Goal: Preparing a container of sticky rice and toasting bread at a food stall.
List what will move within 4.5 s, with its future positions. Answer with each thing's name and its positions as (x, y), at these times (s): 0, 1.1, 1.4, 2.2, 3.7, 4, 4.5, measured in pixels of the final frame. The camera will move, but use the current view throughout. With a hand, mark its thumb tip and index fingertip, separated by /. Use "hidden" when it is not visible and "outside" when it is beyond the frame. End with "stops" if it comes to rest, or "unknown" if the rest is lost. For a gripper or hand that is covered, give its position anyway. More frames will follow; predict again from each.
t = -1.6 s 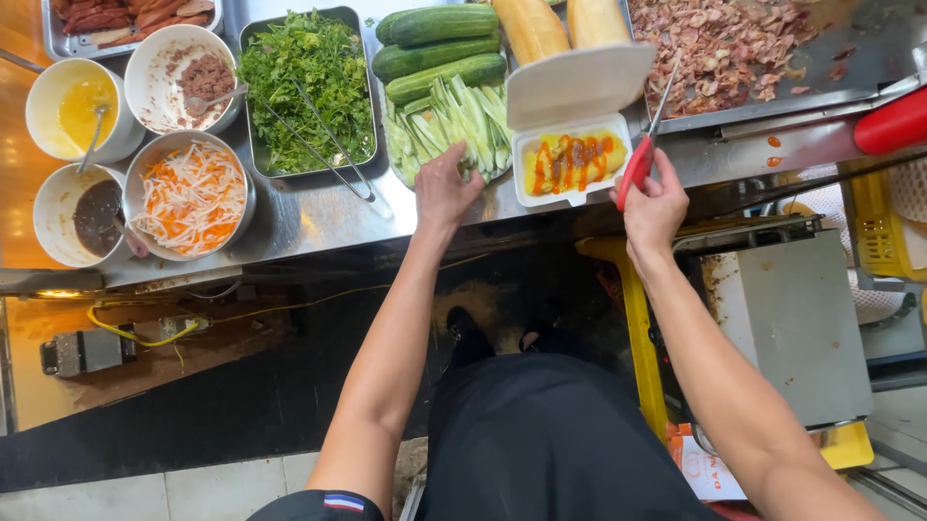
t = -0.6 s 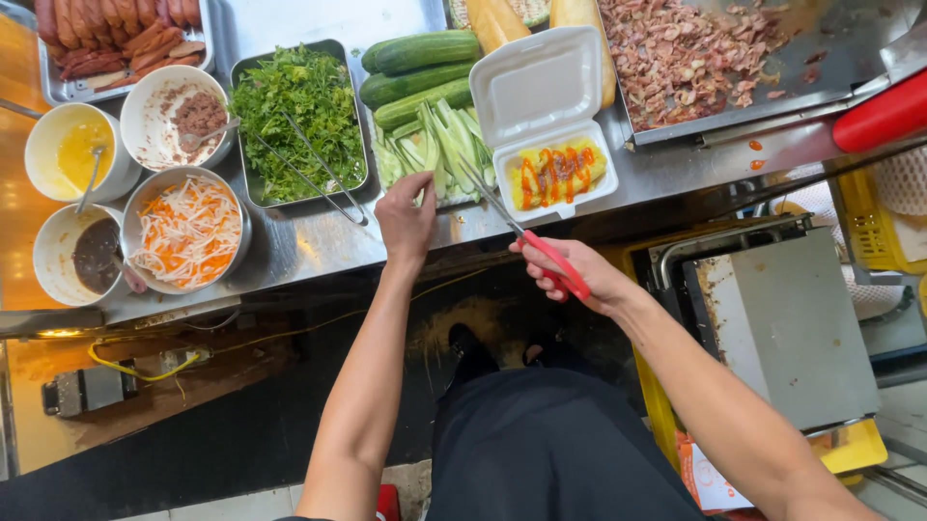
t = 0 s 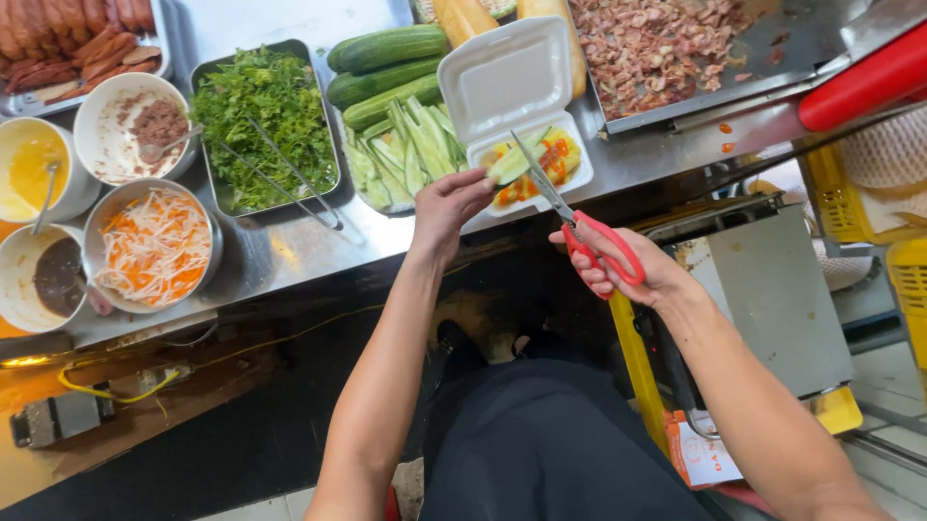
white foam takeaway box: (516, 119) (584, 106) (574, 113) outside outside outside outside
red-handled scissors: (571, 217) (617, 159) (619, 161) (553, 170) stops
metal tongs: (287, 177) (287, 177) (287, 177) (287, 177) (103, 280) (168, 246) (567, 59)
cucumber slice: (516, 159) (442, 177) stops
portion of pickled carrot and radish: hidden hidden hidden hidden outside (52, 323) (473, 148)
left hand: (484, 182)/(483, 171) (498, 170)/(504, 194) (462, 171)/(477, 179) (92, 399)/(126, 337) outside/(36, 350) outside/(53, 298) (252, 179)/(303, 142)
right hand: (584, 225)/(555, 240) (603, 169)/(618, 147) (611, 190)/(627, 147) (333, 183)/(340, 160) (93, 303)/(76, 270) (171, 281)/(153, 235) (568, 98)/(589, 65)

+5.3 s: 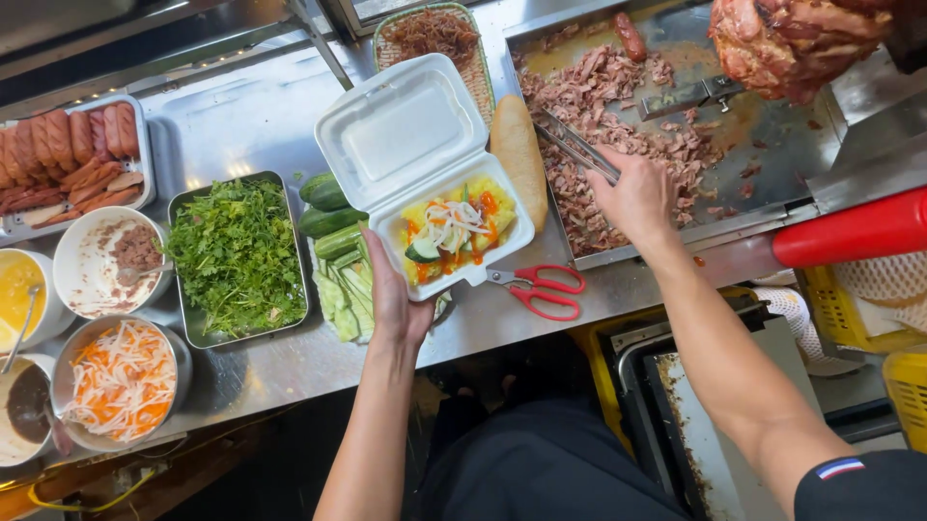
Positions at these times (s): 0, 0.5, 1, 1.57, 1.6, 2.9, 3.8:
white foam takeaway box: (424, 177) (439, 168) (442, 167) (453, 155) (455, 154) (479, 127) (455, 140)
metal tongs: (577, 148) (573, 103) (568, 93) (561, 99) (564, 100) (613, 186) (577, 89)
portion of chopped meat: hidden hidden hidden (533, 65) (533, 63) (501, 168) outside
left hand: (364, 231)/(406, 202) (374, 215)/(418, 193) (373, 211)/(419, 194) (388, 196)/(438, 180) (389, 193)/(439, 177) (418, 169)/(458, 148) (393, 190)/(440, 171)
right hand: (591, 162)/(599, 135) (577, 130)/(585, 118) (572, 129)/(595, 99) (574, 127)/(581, 105) (580, 127)/(587, 106) (635, 220)/(638, 175) (589, 111)/(594, 83)

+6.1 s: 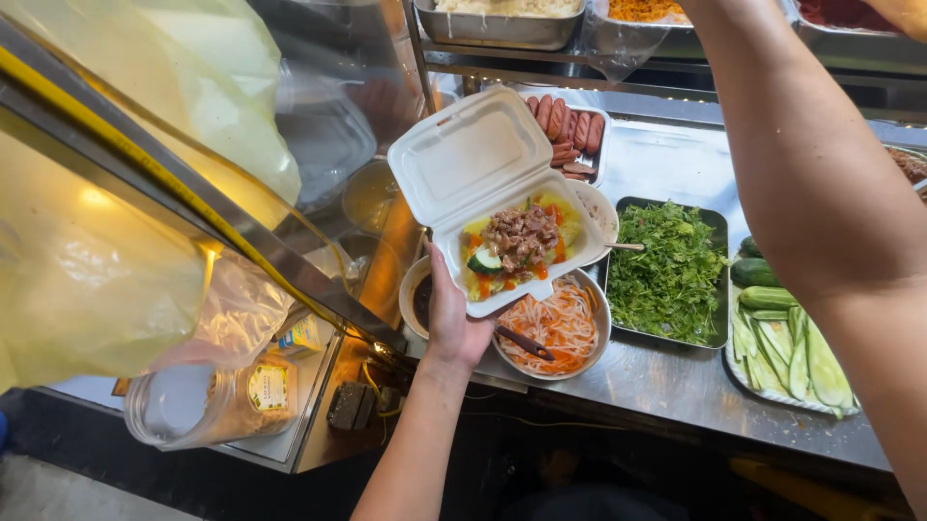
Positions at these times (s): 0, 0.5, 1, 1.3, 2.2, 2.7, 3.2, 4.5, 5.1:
white foam takeaway box: (495, 200) (504, 193) (504, 197) (515, 203) (503, 217) (511, 215) (596, 244) (458, 392) (411, 401)
metal tongs: hidden hidden hidden (653, 234) (804, 70) (670, 188) (815, 296) (704, 306) (704, 306)
sauce ladle with brown handle: (514, 339) (514, 339) (514, 339) (514, 339) (514, 339) (514, 339) (514, 339) (514, 339) (513, 272)
portion of shredded chicken: hidden hidden hidden (538, 221) (553, 249) stops
left hand: (429, 245)/(480, 218) (438, 236)/(483, 213) (442, 241)/(490, 217) (445, 246)/(492, 223) (449, 251)/(488, 227) (465, 266)/(498, 239) (546, 300)/(568, 268) (415, 477)/(441, 415) (379, 490)/(407, 425)

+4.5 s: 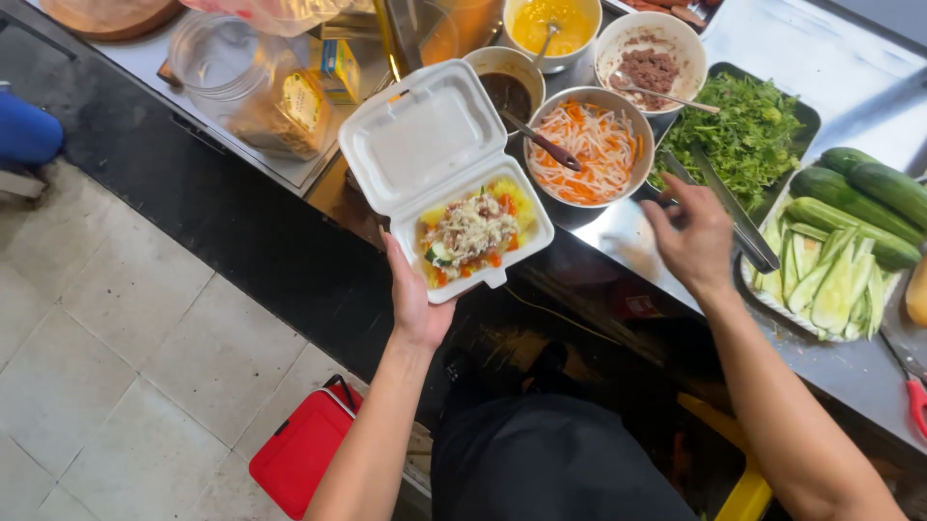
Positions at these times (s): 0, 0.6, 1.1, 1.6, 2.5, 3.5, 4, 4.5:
white foam takeaway box: (446, 181) (402, 180) (398, 172) (394, 139) (389, 143) (182, 194) (183, 152) (194, 134)
sauce ladle with brown handle: (536, 139) (542, 70) (581, 51) (563, 150) (607, 171) hidden hidden hidden
left hand: (385, 233)/(425, 201) (351, 239)/(392, 205) (358, 235)/(390, 197) (369, 210)/(392, 172) (349, 215)/(396, 164) (142, 275)/(190, 222) (130, 226)/(185, 183) (141, 197)/(200, 162)
right hand: (646, 207)/(669, 174) (568, 83)/(565, 70) (642, 44)/(629, 43) (668, 126)/(647, 131) (759, 210)/(730, 184) (386, 73)/(377, 57) (343, 73)/(340, 74) (201, 108)/(186, 97)

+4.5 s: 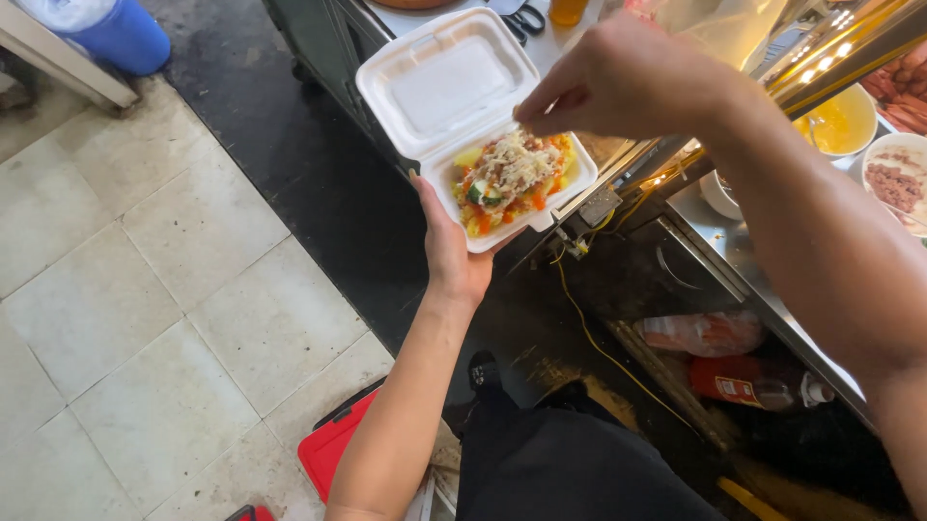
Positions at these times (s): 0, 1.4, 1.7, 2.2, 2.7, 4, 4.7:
white foam takeaway box: (475, 130) (918, 450) outside outside outside outside outside
left hand: (413, 182)/(454, 156) (785, 293)/(824, 342) outside outside outside outside outside
right hand: (543, 120)/(528, 104) (876, 403)/(857, 347) outside outside outside outside outside

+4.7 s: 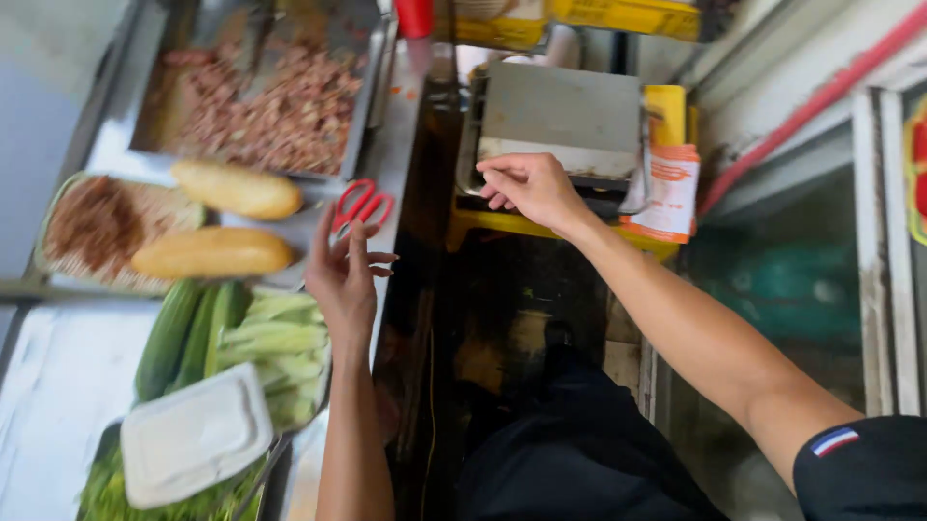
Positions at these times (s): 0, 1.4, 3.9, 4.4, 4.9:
sandwich press lid: (562, 123) (590, 109) outside hidden hidden
orange-handled basting brush: hidden (750, 65) (817, 31) (689, 25) (714, 57)
left hand: (359, 228)/(327, 203) (570, 202)/(533, 191) outside unknown
right hand: (492, 179)/(485, 162) (762, 50)/(760, 67) (797, 42)/(796, 45) (682, 33)/(675, 27) (714, 69)/(699, 68)

